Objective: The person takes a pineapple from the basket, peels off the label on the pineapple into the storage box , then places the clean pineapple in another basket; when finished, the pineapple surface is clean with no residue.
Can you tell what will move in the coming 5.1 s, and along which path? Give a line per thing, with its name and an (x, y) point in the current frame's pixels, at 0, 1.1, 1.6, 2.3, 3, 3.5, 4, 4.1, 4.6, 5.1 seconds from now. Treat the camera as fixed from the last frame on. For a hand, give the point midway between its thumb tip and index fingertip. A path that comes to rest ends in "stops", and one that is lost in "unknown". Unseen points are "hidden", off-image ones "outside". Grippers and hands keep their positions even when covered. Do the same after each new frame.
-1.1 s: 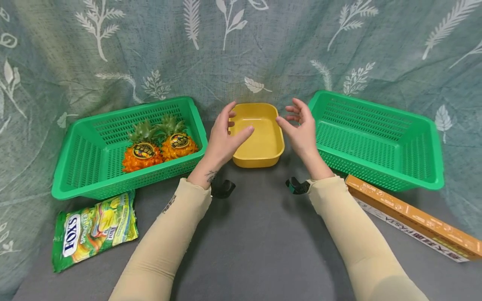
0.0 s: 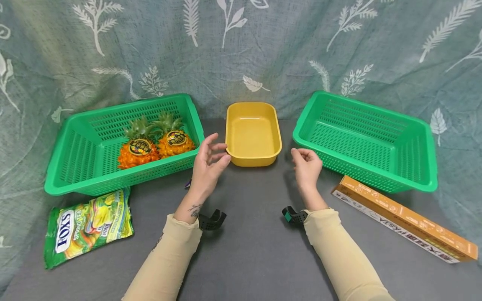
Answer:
small pineapple: (174, 140) (174, 140) (174, 140) (174, 140) (177, 140) (175, 135) (178, 123) (187, 125) (237, 181) (244, 231)
round black and gold label: (175, 137) (175, 137) (175, 137) (175, 137) (175, 135) (172, 125) (171, 116) (176, 119) (219, 179) (228, 228)
left hand: (217, 143) (165, 124) (168, 125) (173, 137) (172, 137) (169, 127) (170, 119) (176, 122) (215, 179) (225, 228)
right hand: (283, 149) (296, 150) stops

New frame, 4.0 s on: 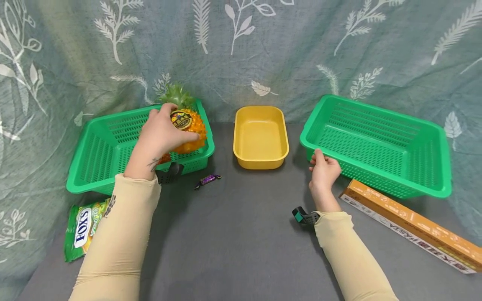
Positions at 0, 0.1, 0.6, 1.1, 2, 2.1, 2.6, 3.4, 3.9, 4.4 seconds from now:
small pineapple: (187, 126) (194, 128) (236, 179) (245, 229) (240, 226) (240, 226) (239, 222) (240, 220) (247, 208) (260, 191)
round black and gold label: (181, 120) (185, 123) (223, 179) (233, 227) (228, 220) (229, 220) (227, 218) (228, 215) (237, 202) (251, 180)
left hand: (181, 122) (186, 125) (222, 180) (231, 228) (223, 222) (222, 222) (222, 216) (220, 217) (227, 205) (238, 186)
right hand: (305, 151) (305, 151) (305, 151) (305, 151) (261, 182) (258, 190) (259, 211) (261, 211) (269, 201) (280, 185)

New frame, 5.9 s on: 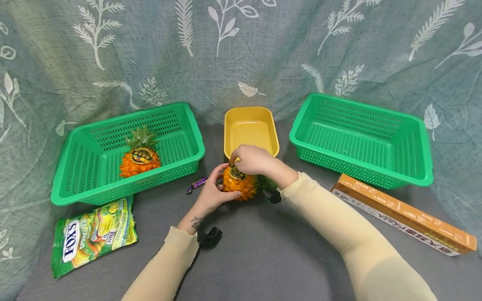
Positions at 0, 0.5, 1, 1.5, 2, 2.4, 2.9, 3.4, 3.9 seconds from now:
small pineapple: (246, 183) (245, 183) (247, 181) (247, 183) (247, 182) (246, 182) (241, 183) (239, 186) (242, 196)
round black and gold label: (237, 172) (237, 172) (243, 156) hidden hidden hidden hidden (252, 158) (252, 158)
left hand: (226, 177) (226, 178) (226, 177) (226, 178) (226, 178) (226, 178) (226, 182) (196, 170) (159, 172)
right hand: (224, 163) (225, 165) (238, 155) (252, 134) (249, 135) (246, 142) (229, 180) (226, 186) (231, 199)

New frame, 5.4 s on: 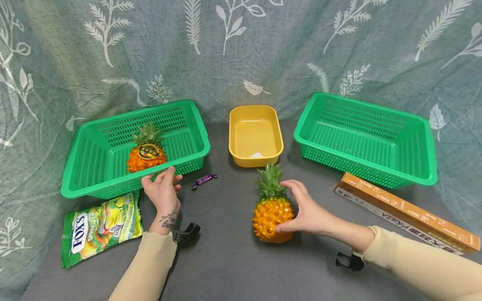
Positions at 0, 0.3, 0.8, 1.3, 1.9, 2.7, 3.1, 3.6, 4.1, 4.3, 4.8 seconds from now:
small pineapple: (273, 214) (272, 214) (272, 213) (272, 213) (270, 203) (333, 93) (333, 116) (325, 135) stops
right hand: (267, 203) (263, 209) (264, 209) (264, 212) (265, 200) (319, 90) (317, 111) (314, 115) (307, 126) (301, 137) (299, 148)

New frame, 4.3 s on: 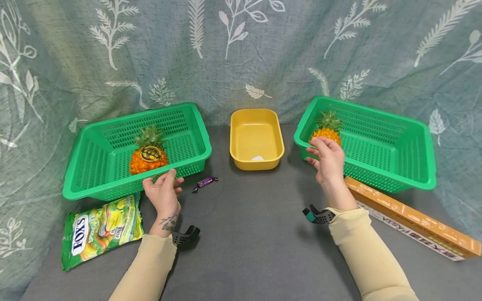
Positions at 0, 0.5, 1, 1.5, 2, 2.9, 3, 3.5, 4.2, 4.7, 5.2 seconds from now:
small pineapple: (149, 157) (149, 157) (149, 157) (149, 157) (149, 157) (149, 157) (149, 157) (150, 157) (146, 154) (149, 131) (205, 153)
left hand: (158, 170) (159, 171) (167, 170) (184, 158) (139, 127) (145, 145) (146, 147) (147, 151) (139, 145) (140, 123) (188, 146)
right hand: (302, 140) (300, 151) (307, 152) stops

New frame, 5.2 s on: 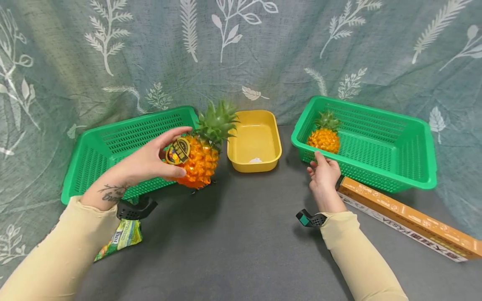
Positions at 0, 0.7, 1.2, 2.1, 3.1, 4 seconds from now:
small pineapple: (196, 156) (239, 212) (242, 215) (241, 218) (239, 215) (247, 196)
left hand: (182, 150) (226, 207) (230, 210) (229, 211) (218, 213) (223, 192)
right hand: (307, 154) (308, 154) (304, 153) (252, 200) (255, 206) (269, 190)

